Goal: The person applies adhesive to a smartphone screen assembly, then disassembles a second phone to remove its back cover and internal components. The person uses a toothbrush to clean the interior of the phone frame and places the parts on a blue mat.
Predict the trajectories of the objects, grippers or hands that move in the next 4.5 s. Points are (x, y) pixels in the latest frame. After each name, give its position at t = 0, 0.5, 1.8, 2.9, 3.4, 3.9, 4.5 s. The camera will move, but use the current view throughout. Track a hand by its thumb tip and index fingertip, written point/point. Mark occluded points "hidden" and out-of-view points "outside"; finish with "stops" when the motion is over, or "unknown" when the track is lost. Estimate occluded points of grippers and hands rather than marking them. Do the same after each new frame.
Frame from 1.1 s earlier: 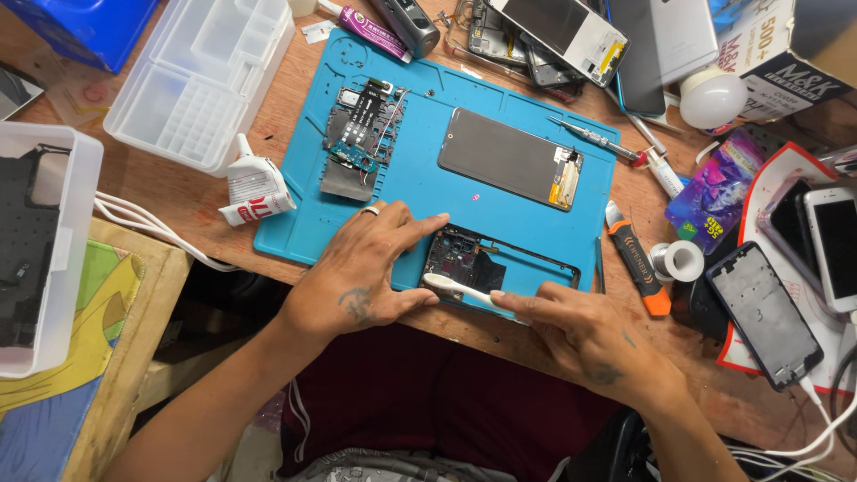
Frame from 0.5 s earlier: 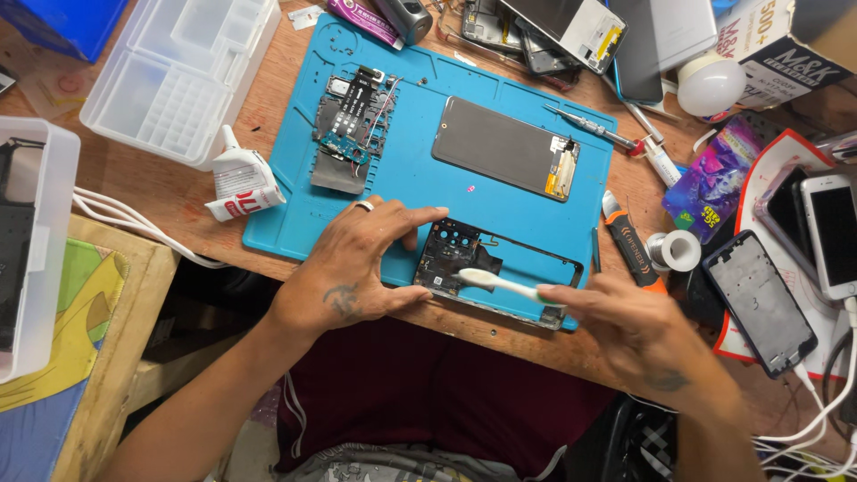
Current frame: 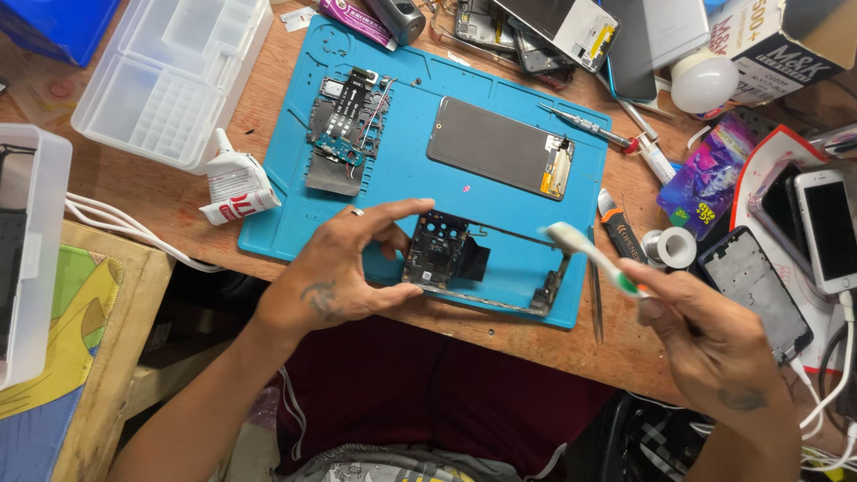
black phone frame: (485, 264) (457, 162) (480, 230) (487, 240) (486, 240) (485, 240) (477, 243)
white and green toothbrush: (613, 272) (515, 337) (549, 307) (491, 286) (584, 298) (598, 304) (622, 300)
left hand: (415, 294)/(431, 199) (378, 244)/(328, 123) (416, 272)/(408, 180) (415, 276)/(420, 188) (416, 275)/(420, 186) (416, 280)/(418, 184) (416, 291)/(409, 191)
right hand: (641, 312)/(626, 268) (557, 363)/(536, 320) (565, 341)/(560, 299) (539, 311)/(500, 281) (613, 323)/(588, 289) (628, 332)/(606, 301) (638, 325)/(630, 292)

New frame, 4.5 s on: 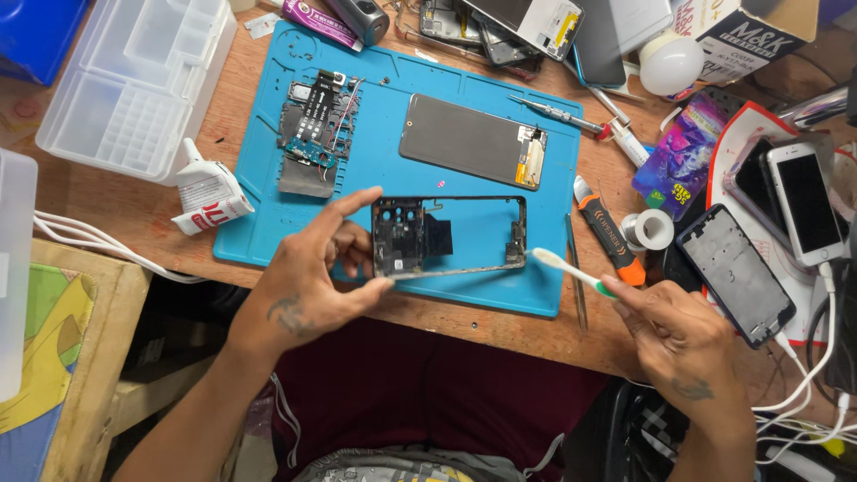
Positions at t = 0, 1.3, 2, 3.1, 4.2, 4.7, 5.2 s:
black phone frame: (449, 237) (464, 251) (470, 243) (476, 237) (479, 241) (474, 247) (471, 243)
white and green toothbrush: (599, 284) (540, 305) (522, 296) (520, 274) (533, 288) (541, 285) (519, 274)
left hand: (391, 289)/(377, 190) (490, 289)/(456, 218) (477, 289)/(451, 206) (477, 282)/(453, 196) (478, 286)/(453, 200) (475, 291)/(446, 204) (477, 290)/(442, 214)
right hand: (616, 307)/(605, 275) (546, 336)/(546, 302) (530, 329)/(529, 296) (529, 303)/(525, 277) (541, 315)/(535, 281) (545, 311)/(546, 285) (522, 296)/(519, 269)

